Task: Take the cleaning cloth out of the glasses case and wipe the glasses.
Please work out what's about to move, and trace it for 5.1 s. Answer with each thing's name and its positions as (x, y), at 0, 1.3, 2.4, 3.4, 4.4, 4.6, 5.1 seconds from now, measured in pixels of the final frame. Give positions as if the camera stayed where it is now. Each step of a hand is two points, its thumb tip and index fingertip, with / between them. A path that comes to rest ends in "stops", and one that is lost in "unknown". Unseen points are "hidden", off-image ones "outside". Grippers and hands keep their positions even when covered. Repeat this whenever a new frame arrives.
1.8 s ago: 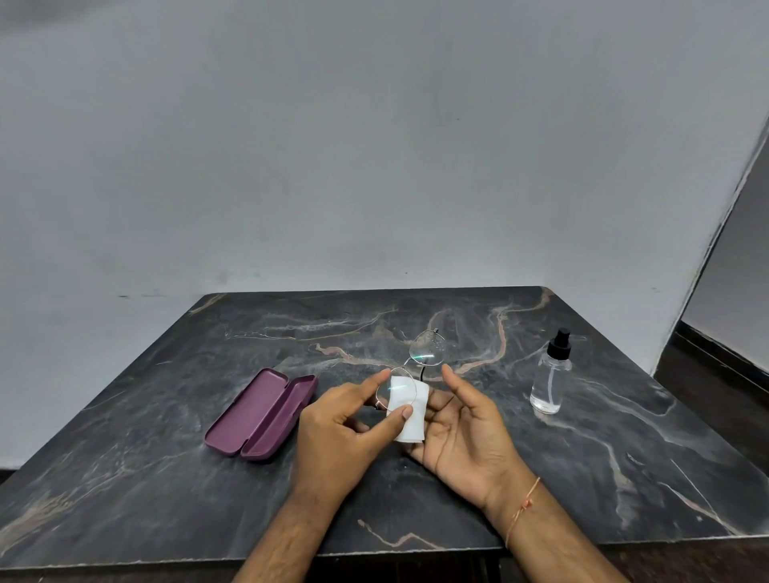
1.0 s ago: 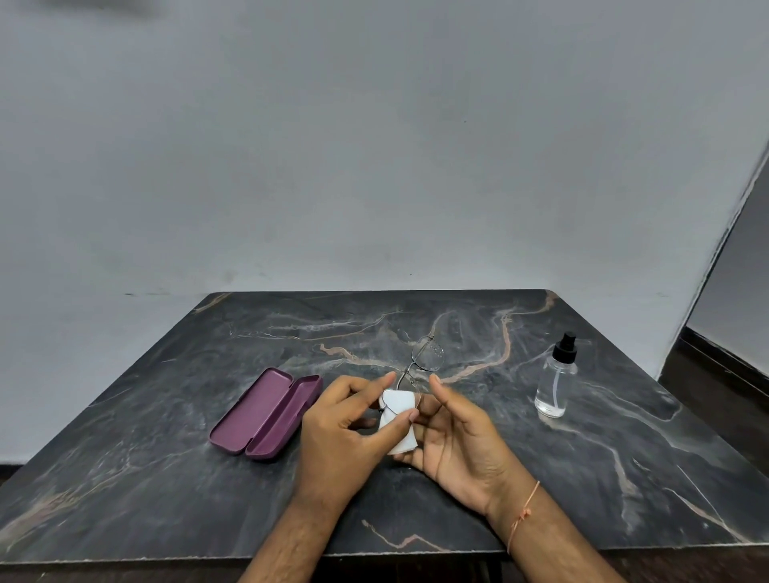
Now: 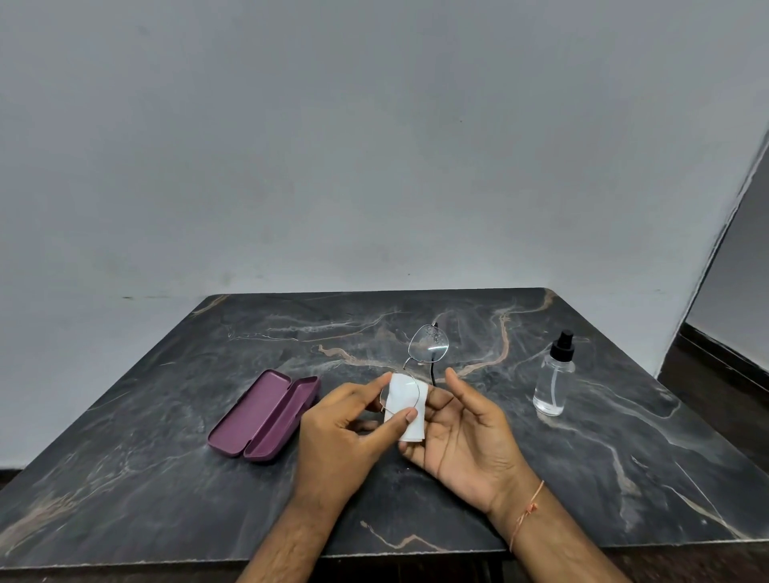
white cleaning cloth: (407, 405) (412, 416) (467, 357) (450, 379) stops
thin metal-framed glasses: (412, 364) (409, 367) (423, 386) (425, 403) (421, 399) stops
left hand: (407, 411)/(390, 368) (402, 412)/(385, 369) (415, 423)/(400, 384) (417, 438)/(405, 393) stops
right hand: (438, 372)/(393, 385) (410, 397)/(394, 393) (476, 372)/(480, 353) (449, 394)/(446, 386) (450, 400)/(448, 399) (445, 400)/(441, 397) (447, 396)/(441, 387)

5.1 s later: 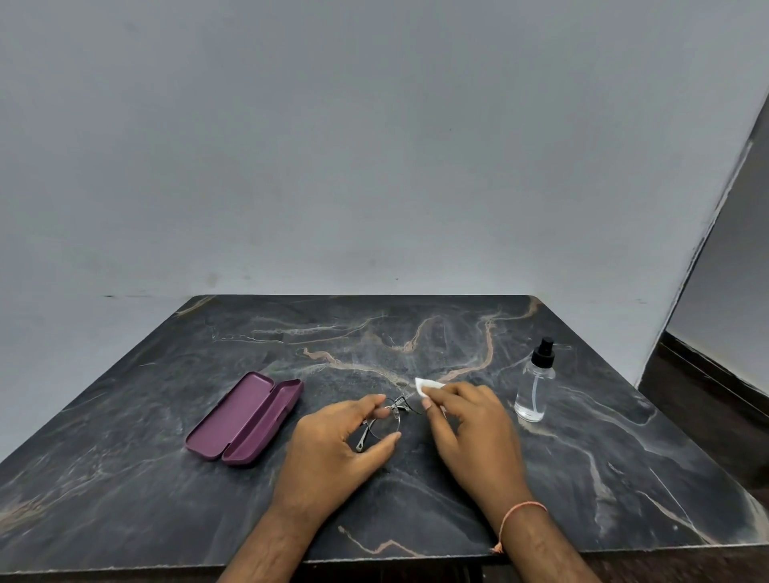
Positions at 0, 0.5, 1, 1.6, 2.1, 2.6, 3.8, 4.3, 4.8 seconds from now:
white cleaning cloth: (429, 387) (422, 391) (422, 399) (420, 387) (420, 384) (428, 386) (420, 391) (425, 389) (414, 380)
left hand: (396, 440)/(386, 394) (394, 442)/(383, 397) (393, 426)/(375, 381) (393, 434)/(380, 387) (393, 434)/(379, 386) (395, 434)/(382, 383) (393, 433)/(380, 385) stops
right hand: (428, 401)/(422, 392) (422, 403)/(414, 395) (443, 387)/(433, 386) (442, 388)/(430, 372) (441, 390)/(434, 368) (444, 392)/(446, 367) (439, 392)/(432, 373) (441, 394)/(446, 368) (440, 393)/(445, 364)

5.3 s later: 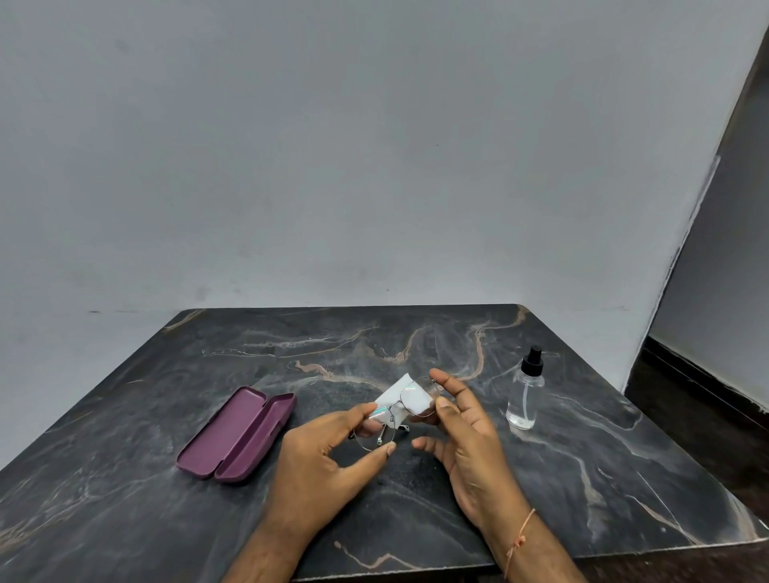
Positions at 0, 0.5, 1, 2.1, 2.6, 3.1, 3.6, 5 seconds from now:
white cleaning cloth: (402, 400) (407, 405) (414, 396) (400, 395) (405, 394) (420, 401) (421, 415) (426, 398)
thin metal-framed glasses: (394, 412) (395, 412) (396, 410) (394, 406) (394, 405) (388, 397) (375, 384) (394, 406)
left hand: (390, 448)/(381, 398) (389, 446)/(380, 401) (388, 447)/(377, 401) (387, 445)/(375, 399) (387, 445)/(374, 398) (382, 438)/(364, 393) (372, 423)/(354, 381) (386, 447)/(374, 403)
right hand: (435, 399)/(430, 372) (432, 404)/(434, 380) (432, 405)/(445, 378) (431, 406)/(430, 383) (432, 406)/(435, 380) (440, 403)/(438, 379) (437, 412)/(427, 395) (426, 414)/(427, 398)

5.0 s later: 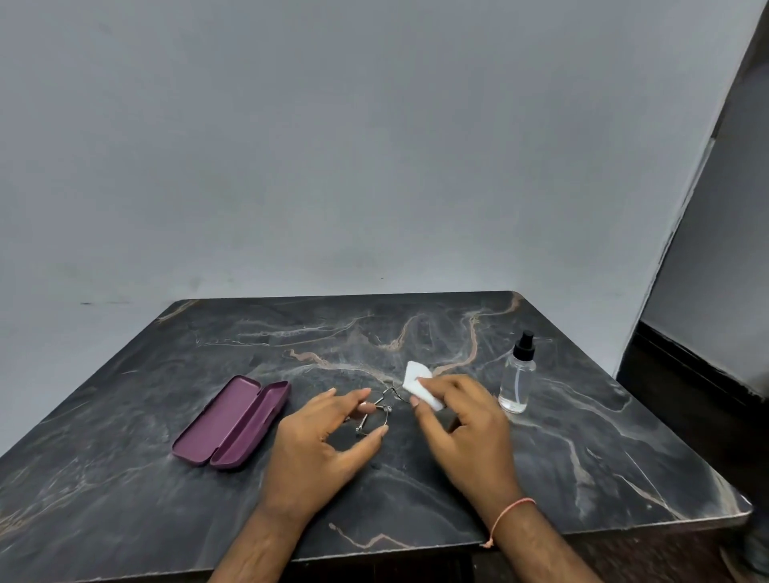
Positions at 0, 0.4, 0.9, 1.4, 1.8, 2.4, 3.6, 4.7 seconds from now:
white cleaning cloth: (419, 383) (418, 381) (429, 388) (456, 380) (445, 387) (453, 384) (447, 388) (396, 434)
thin metal-framed glasses: (388, 392) (391, 402) (391, 399) (395, 401) (391, 409) (385, 404) (399, 411) hidden
left hand: (381, 432)/(368, 390) (385, 437)/(373, 394) (381, 434)/(371, 391) (382, 433)/(375, 390) (375, 441)/(379, 400) (370, 437)/(370, 388) (386, 447)/(380, 396) (378, 409)/(376, 411)
right hand: (420, 399)/(421, 384) (422, 396)/(419, 383) (430, 399)/(427, 396) (463, 380)/(460, 370) (448, 387)/(444, 379) (457, 383)/(454, 373) (452, 387)/(448, 378) (403, 429)/(392, 426)

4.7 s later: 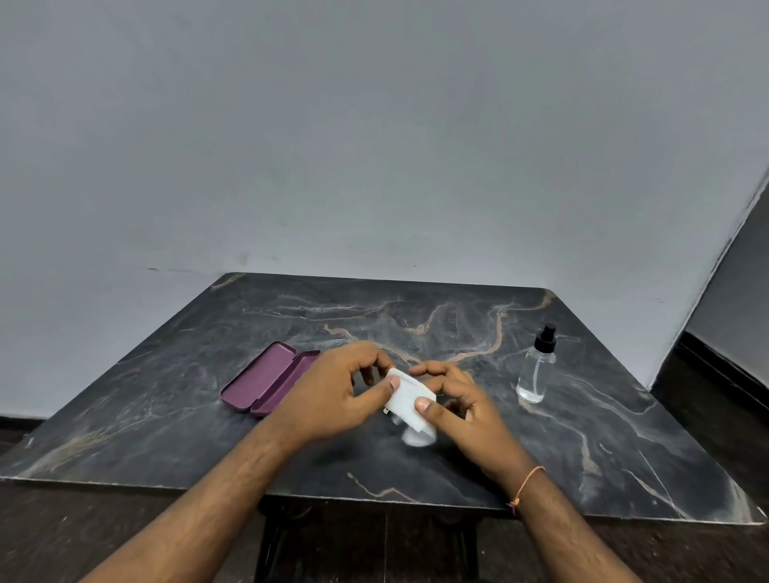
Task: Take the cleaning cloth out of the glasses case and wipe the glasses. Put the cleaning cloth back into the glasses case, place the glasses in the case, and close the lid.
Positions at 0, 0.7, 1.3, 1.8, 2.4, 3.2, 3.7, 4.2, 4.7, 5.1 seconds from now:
white cleaning cloth: (410, 403) (247, 408) (184, 380) (224, 361) (237, 367) (249, 383) (264, 389) (259, 403) stops
left hand: (395, 379)/(393, 380) (308, 354)/(310, 362) (240, 362)/(239, 377) (253, 387)/(251, 406) (266, 402)/(264, 407) (261, 405)/(246, 396) (260, 404)/(248, 399) (248, 380)/(231, 406) (343, 394)/(343, 399) (356, 398)/(368, 410)
right hand: (417, 398)/(408, 396) (333, 358)/(321, 350) (310, 355)/(305, 356) (309, 340)/(310, 338) (308, 357)/(308, 355) (327, 377)/(324, 354) (337, 373)/(336, 344) (347, 358)/(344, 343) (451, 359)/(449, 350) (449, 374)/(442, 385)

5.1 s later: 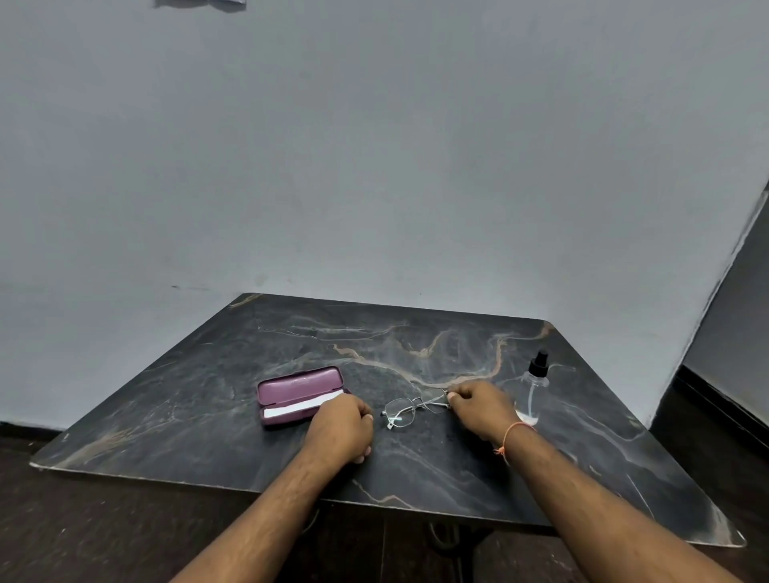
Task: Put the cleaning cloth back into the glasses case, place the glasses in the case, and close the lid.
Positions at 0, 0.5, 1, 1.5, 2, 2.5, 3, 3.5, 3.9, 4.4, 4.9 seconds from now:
thin metal-framed glasses: (417, 406) (416, 405) (399, 391) (311, 380) (304, 393) (305, 396) (307, 396) (311, 400) (311, 400) (311, 400) hidden
left hand: (364, 412)/(374, 423) (375, 406)/(381, 415) (351, 381)/(361, 390) (263, 381)/(273, 377) (259, 397)/(266, 392) (272, 405)/(274, 394) (289, 411)/(281, 386) (291, 416)/(275, 384) (291, 415)/(271, 381) (286, 414)/(262, 369) (290, 417)/(273, 379)
right hand: (451, 394)/(444, 404) (449, 393)/(444, 401) (432, 386)/(429, 393) (351, 367)/(345, 378) (343, 380)/(337, 386) (345, 383)/(339, 391) (347, 384)/(341, 385) (353, 386)/(348, 388) (340, 373)/(346, 344) (325, 399)/(325, 351) (335, 419)/(320, 389)

